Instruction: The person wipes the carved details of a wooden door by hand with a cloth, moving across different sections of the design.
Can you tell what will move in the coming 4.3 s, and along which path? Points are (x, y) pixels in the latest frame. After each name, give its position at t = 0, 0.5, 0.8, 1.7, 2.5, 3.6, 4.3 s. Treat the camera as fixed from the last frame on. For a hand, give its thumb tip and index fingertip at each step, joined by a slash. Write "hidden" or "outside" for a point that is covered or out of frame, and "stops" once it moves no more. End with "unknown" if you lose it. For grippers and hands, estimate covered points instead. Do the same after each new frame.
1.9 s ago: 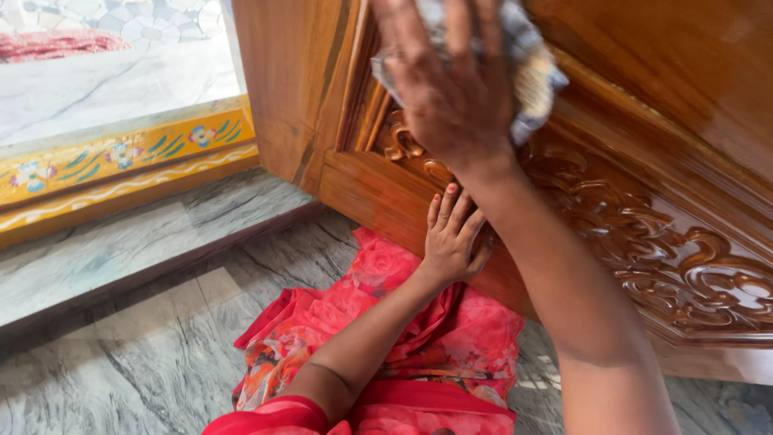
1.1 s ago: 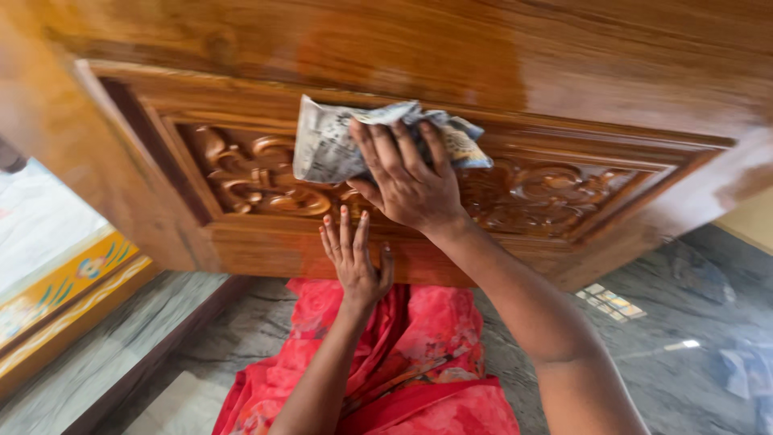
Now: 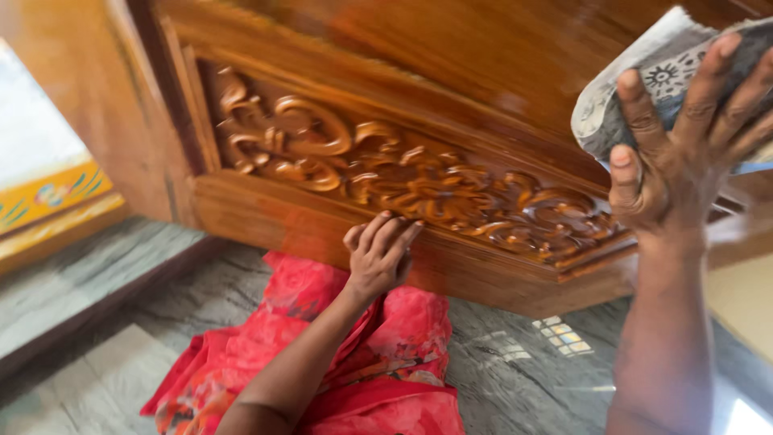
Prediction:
blue-grey patterned cloth: (676, 91) outside outside (699, 113) (720, 261) (458, 218) (503, 208)
left hand: (405, 247)/(418, 223) (425, 241)/(426, 225) (425, 238)/(427, 222) (405, 238)/(420, 226) (399, 238)/(412, 232) (397, 236)/(406, 223) (393, 235)/(410, 221)
right hand: (614, 139)/(628, 70) (344, 33)/outside outside (618, 104)/(680, 32) (702, 255)/(759, 263) (424, 226)/(459, 205) (465, 210)/(510, 184)

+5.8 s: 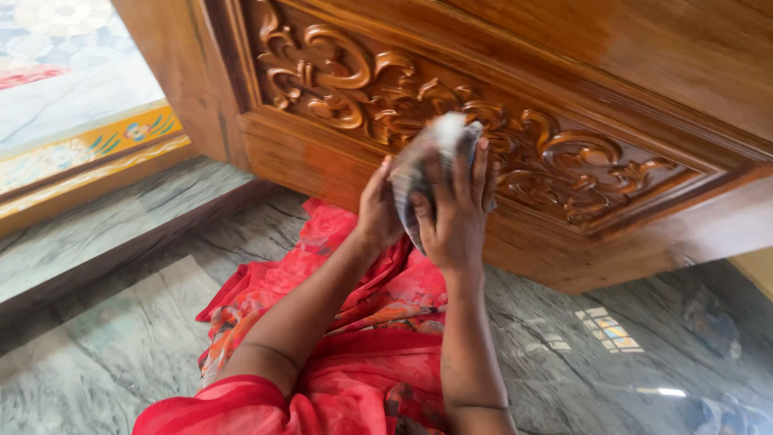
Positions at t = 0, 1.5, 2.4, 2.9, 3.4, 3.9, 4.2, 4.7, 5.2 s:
blue-grey patterned cloth: (437, 175) (489, 246) outside outside outside outside outside outside outside
left hand: (386, 158)/(432, 152) (396, 106)/(415, 61) (437, 7)/outside (459, 51)/(450, 16) (427, 52)/outside (396, 18)/outside (414, 10)/outside outside outside
right hand: (418, 202)/(432, 156) (508, 202)/(520, 189) outside outside outside (734, 58)/outside outside outside outside

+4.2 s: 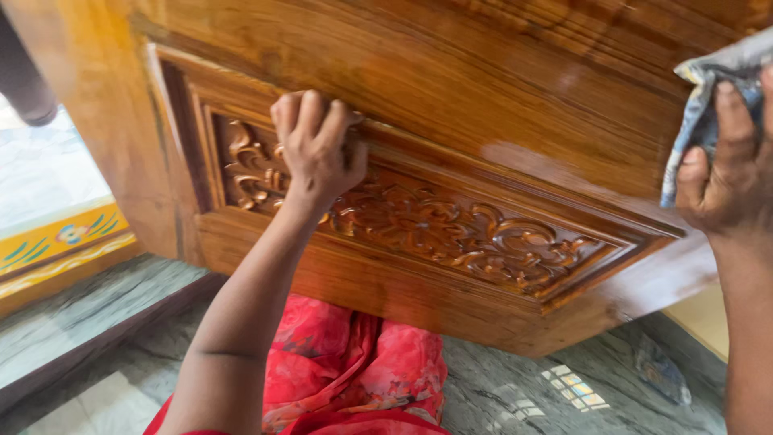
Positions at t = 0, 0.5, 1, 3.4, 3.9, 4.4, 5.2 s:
blue-grey patterned cloth: (725, 109) outside outside hidden hidden outside (751, 87)
left hand: (356, 133)/(344, 116) (370, 126)/(352, 108) (371, 125)/(355, 114) outside outside outside outside
right hand: (699, 146)/(723, 91) outside outside unknown

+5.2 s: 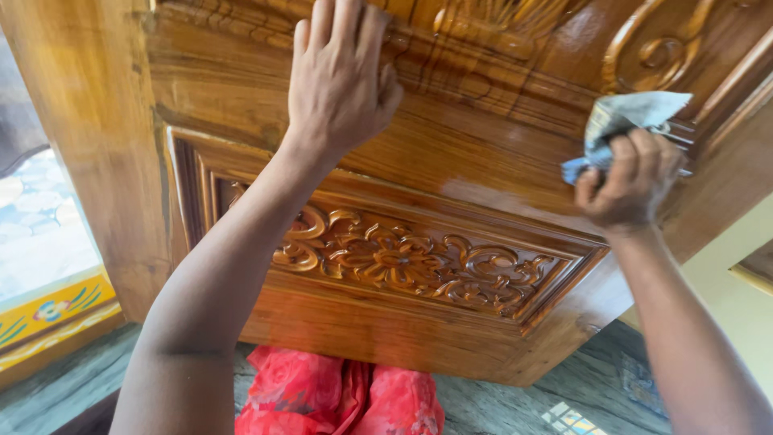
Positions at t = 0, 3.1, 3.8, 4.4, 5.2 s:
blue-grey patterned cloth: (628, 130) (405, 83) (690, 199) (436, 338) (441, 339)
left hand: (381, 72)/(372, 18) (375, 220)/(387, 192) (369, 214)/(370, 184) (405, 322)/(401, 294) (380, 305)/(367, 291)
right hand: (599, 159)/(619, 138) (323, 94)/(294, 83) (688, 186)/(696, 176) (450, 312)/(453, 298) (491, 332)/(471, 318)

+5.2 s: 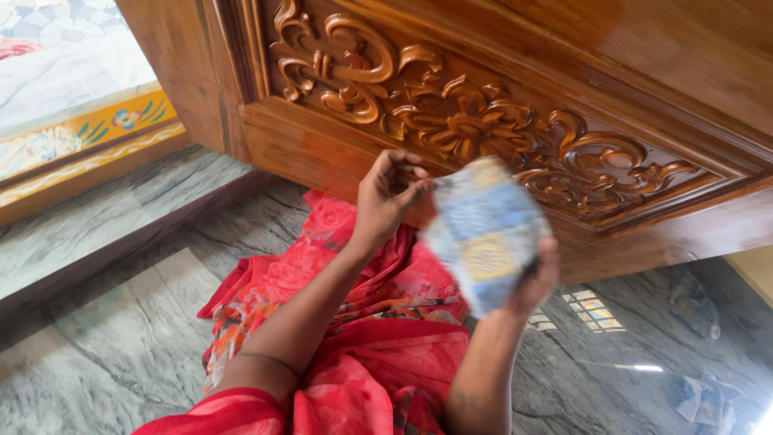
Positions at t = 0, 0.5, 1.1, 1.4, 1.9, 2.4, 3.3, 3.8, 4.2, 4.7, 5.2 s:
blue-grey patterned cloth: (486, 236) (608, 136) (335, 6) (308, 76) (421, 86) (673, 176) (517, 188) (512, 203) (605, 245) outside (529, 234)
left hand: (427, 181)/(416, 160) (441, 151)/(440, 109) (424, 193)/(427, 183) (386, 194)/(387, 188) (387, 172)/(393, 136) (439, 164)/(444, 121) (427, 198)/(430, 177) (431, 199)/(435, 175) (430, 200)/(434, 177) (432, 202)/(437, 179) (435, 208)/(441, 181)
right hand: (551, 244)/(530, 222) (586, 150)/(610, 112) (299, 43)/outside (306, 105)/(269, 71) (416, 107)/(417, 68) (643, 173)/(691, 170) (482, 194)/(526, 179) (476, 204)/(514, 198) (569, 227)/(614, 241) (700, 209)/outside (492, 227)/(526, 232)

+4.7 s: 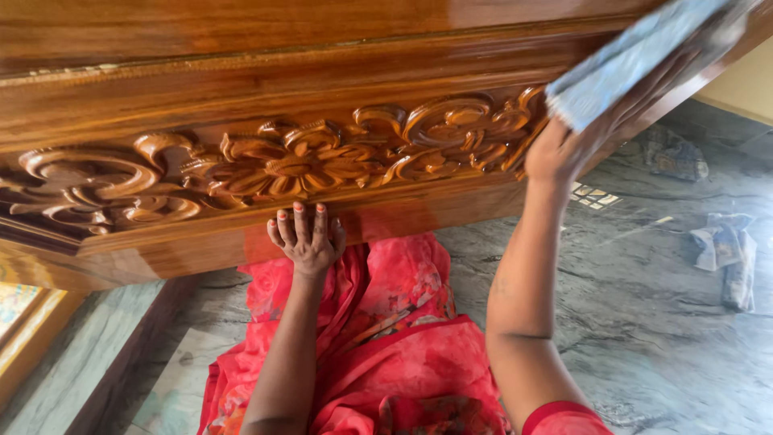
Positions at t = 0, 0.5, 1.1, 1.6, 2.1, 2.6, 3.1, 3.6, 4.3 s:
blue-grey patterned cloth: (640, 60) (442, 197) (306, 221) (2, 309) (320, 159) (256, 151) (38, 196) outside (126, 228)
left hand: (335, 220)/(320, 201) (333, 229)/(316, 206) (298, 239)/(285, 220) (134, 304)/(97, 278) (357, 171)/(340, 145) (301, 167)/(254, 135) (91, 190)/outside (7, 220)/outside (154, 213)/(80, 230)
right hand: (561, 103)/(649, 78) (404, 211)/(441, 196) (304, 253)/(302, 224) (353, 203)/(380, 172) (360, 199)/(386, 167) (373, 205)/(399, 173) (382, 204)/(406, 173) (378, 206)/(400, 174) (373, 201)/(397, 170)

